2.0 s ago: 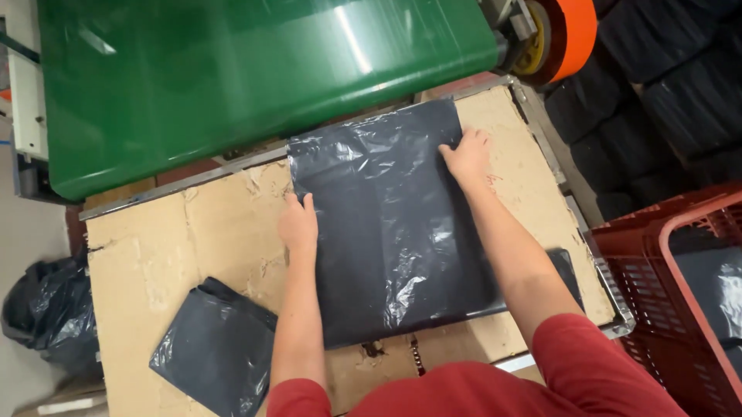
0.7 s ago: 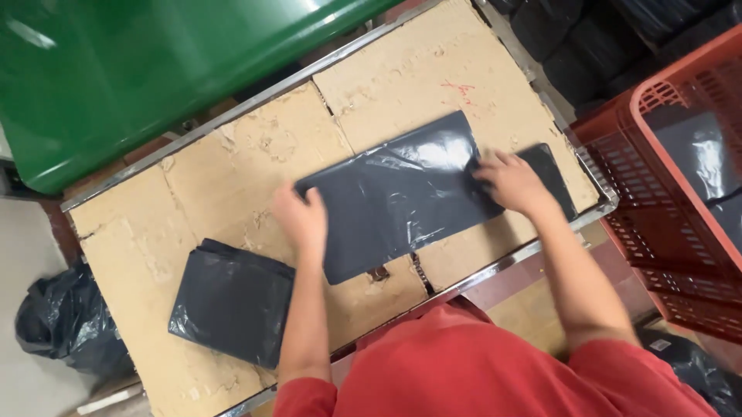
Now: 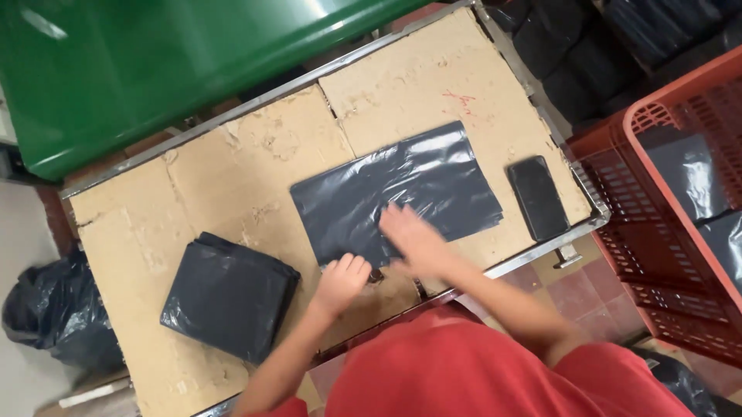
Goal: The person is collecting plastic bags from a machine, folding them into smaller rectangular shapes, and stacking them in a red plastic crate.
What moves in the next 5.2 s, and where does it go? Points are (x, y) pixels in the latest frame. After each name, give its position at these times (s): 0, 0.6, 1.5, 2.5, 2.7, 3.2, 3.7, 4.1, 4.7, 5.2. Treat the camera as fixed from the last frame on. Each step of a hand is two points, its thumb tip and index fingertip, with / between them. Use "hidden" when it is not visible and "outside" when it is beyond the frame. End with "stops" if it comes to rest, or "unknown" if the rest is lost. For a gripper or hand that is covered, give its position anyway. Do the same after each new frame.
black plastic bag: (397, 195) (441, 202) (279, 310) (187, 319) (201, 310) (262, 329) (709, 245) outside outside outside
black plastic bag: (230, 297) (230, 297) (230, 297) hidden hidden (251, 304) hidden hidden hidden hidden
left hand: (370, 277)/(362, 273) (388, 172)/(390, 191) (231, 322)/(221, 322) (200, 297)/(164, 281) (198, 276)/(173, 265) (246, 309)/(238, 290) (488, 320)/(477, 295) (496, 270)/(491, 257) (467, 263)/(462, 253) (299, 212)/(295, 208)
right hand: (390, 263)/(379, 220) (472, 237)/(464, 242) (332, 276)/(333, 247) (246, 392)/(212, 372) (247, 395)/(215, 369) (291, 322)/(302, 257) (692, 251)/(688, 246) outside outside (434, 166)/(427, 147)

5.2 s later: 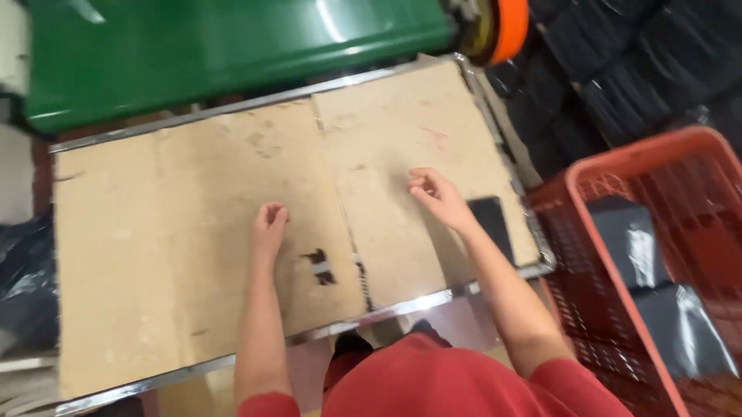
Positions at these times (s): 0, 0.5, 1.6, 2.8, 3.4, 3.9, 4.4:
black plastic bag: hidden outside (133, 353) (181, 234) (197, 223) (212, 217) (184, 259)
left hand: (284, 209)/(281, 206) (179, 123)/(196, 129) outside (135, 332)/(130, 344) (210, 239)/(178, 215) (204, 222)/(188, 206) (92, 236)/(130, 233)
right hand: (413, 190)/(411, 173) (364, 94)/(354, 102) (265, 339)/(259, 318) (297, 269)/(311, 243) (232, 217)/(243, 217) (260, 137)/(251, 109) (263, 241)/(246, 236)

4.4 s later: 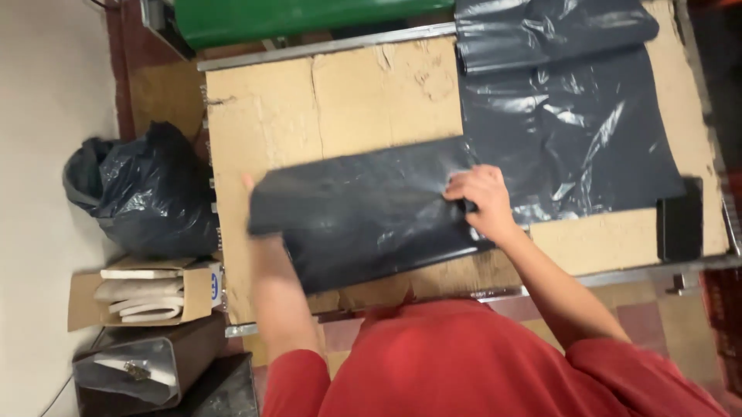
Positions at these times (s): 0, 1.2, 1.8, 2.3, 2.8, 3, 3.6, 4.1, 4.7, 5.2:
black plastic bag: (365, 212) (396, 255) (389, 231) (350, 233) stops
black plastic bag: (562, 98) (562, 98) (562, 98) (546, 97) (555, 96) (564, 93) (597, 94) outside (519, 143) (520, 140)
left hand: (254, 174)/(291, 175) (370, 238)/(378, 260) (338, 225)/(330, 228) (492, 181)/(475, 182) (475, 171)/(469, 178) (472, 173)/(467, 178) (487, 217)/(489, 203) outside (447, 107)/(430, 120) (443, 112)/(425, 114)
right hand: (460, 203)/(447, 197) (404, 313)/(411, 318) (473, 256)/(466, 252) (629, 143)/(656, 131) (637, 136)/(668, 122) (636, 142)/(655, 132) (716, 128)/(711, 112) outside (603, 64)/(606, 59) (590, 61)/(619, 45)

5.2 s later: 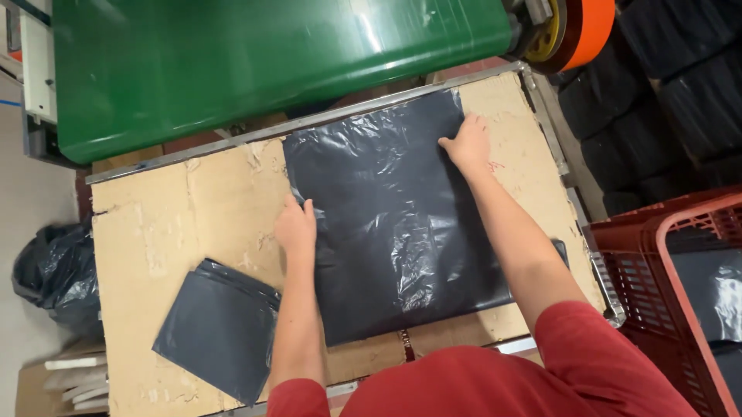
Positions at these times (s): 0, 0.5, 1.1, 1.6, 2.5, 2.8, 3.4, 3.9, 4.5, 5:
black plastic bag: (392, 218) (395, 218) (411, 281) (413, 291) (409, 284) (431, 315) (451, 284) (438, 316) (203, 354) (188, 357)
left hand: (308, 202)/(293, 203) (406, 227)/(402, 204) (312, 240)/(317, 237) (413, 308)/(398, 277) (369, 356)/(359, 351) (422, 332)/(418, 328) (396, 263)/(382, 267) (403, 355)/(392, 350) (165, 330)/(155, 331) (197, 334)/(157, 312)
right hand: (442, 140)/(465, 123) (425, 126)/(430, 117) (508, 296)/(492, 291) (388, 324)/(389, 276) (404, 352)/(387, 311) (425, 371)/(422, 357) (479, 307)/(473, 311) (461, 310)/(466, 301) (260, 350)/(266, 345) (249, 386)/(243, 363)

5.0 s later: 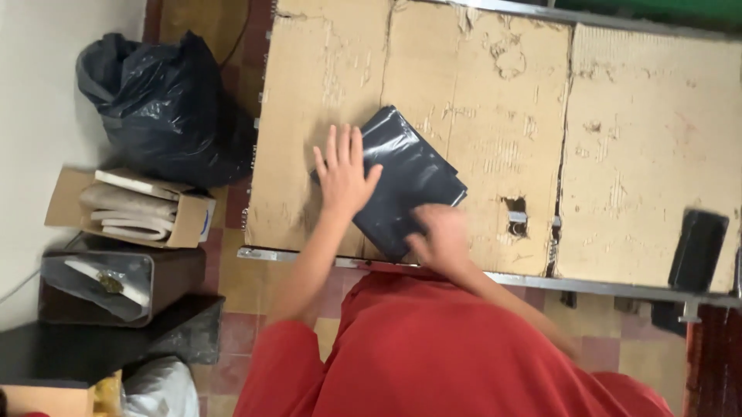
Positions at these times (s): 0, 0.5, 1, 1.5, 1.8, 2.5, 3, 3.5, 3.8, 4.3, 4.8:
black plastic bag: (394, 180) (400, 181) (615, 257) outside outside outside outside hidden hidden hidden hidden
left hand: (380, 169)/(356, 129) (380, 142)/(354, 119) (612, 255)/(625, 233) (688, 285)/(694, 283) (680, 280)/(677, 274) (697, 283)/(690, 274) (590, 271)/(583, 257) (404, 221)/(398, 211) (381, 157)/(377, 150) (376, 160)/(373, 157) (422, 62)/(415, 63)
right hand: (408, 237)/(411, 213) (392, 255)/(387, 224) (593, 265)/(600, 243) outside outside outside (729, 243)/outside (538, 201)/(572, 178) (535, 201)/(571, 177) (531, 198)/(569, 176) (604, 94)/(591, 89)

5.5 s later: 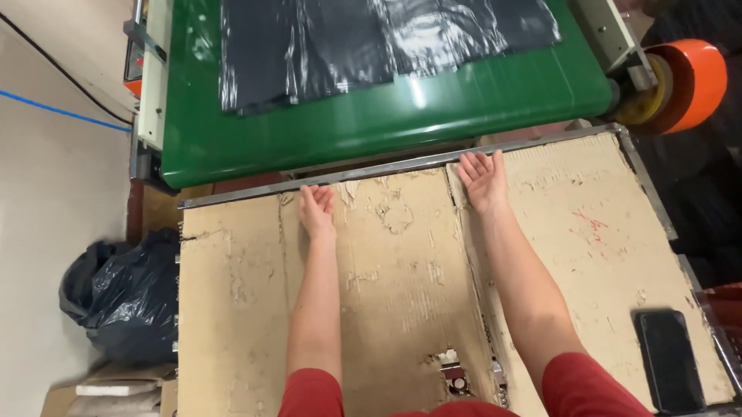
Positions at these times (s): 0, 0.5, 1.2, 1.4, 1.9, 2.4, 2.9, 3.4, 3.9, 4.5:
black plastic bag: (304, 49) (306, 143) (311, 392) (308, 317) (316, 294) (314, 317) (309, 315) (314, 320) (317, 312) (320, 310)
black plastic bag: (470, 30) (496, 128) (502, 237) stops
left hand: (300, 186)/(315, 187) (290, 253)/(295, 267) (219, 391)/(205, 374) (202, 297)/(202, 268) (257, 397)/(251, 404) outside outside outside outside (365, 332)/(341, 297)
right hand: (500, 150)/(479, 153) (506, 237)/(502, 240) outside (408, 305)/(417, 290) (420, 342)/(438, 312) (427, 382)/(441, 365) (420, 381)/(438, 369) (429, 371)/(445, 372) (442, 369)/(449, 370) (385, 233)/(379, 207)

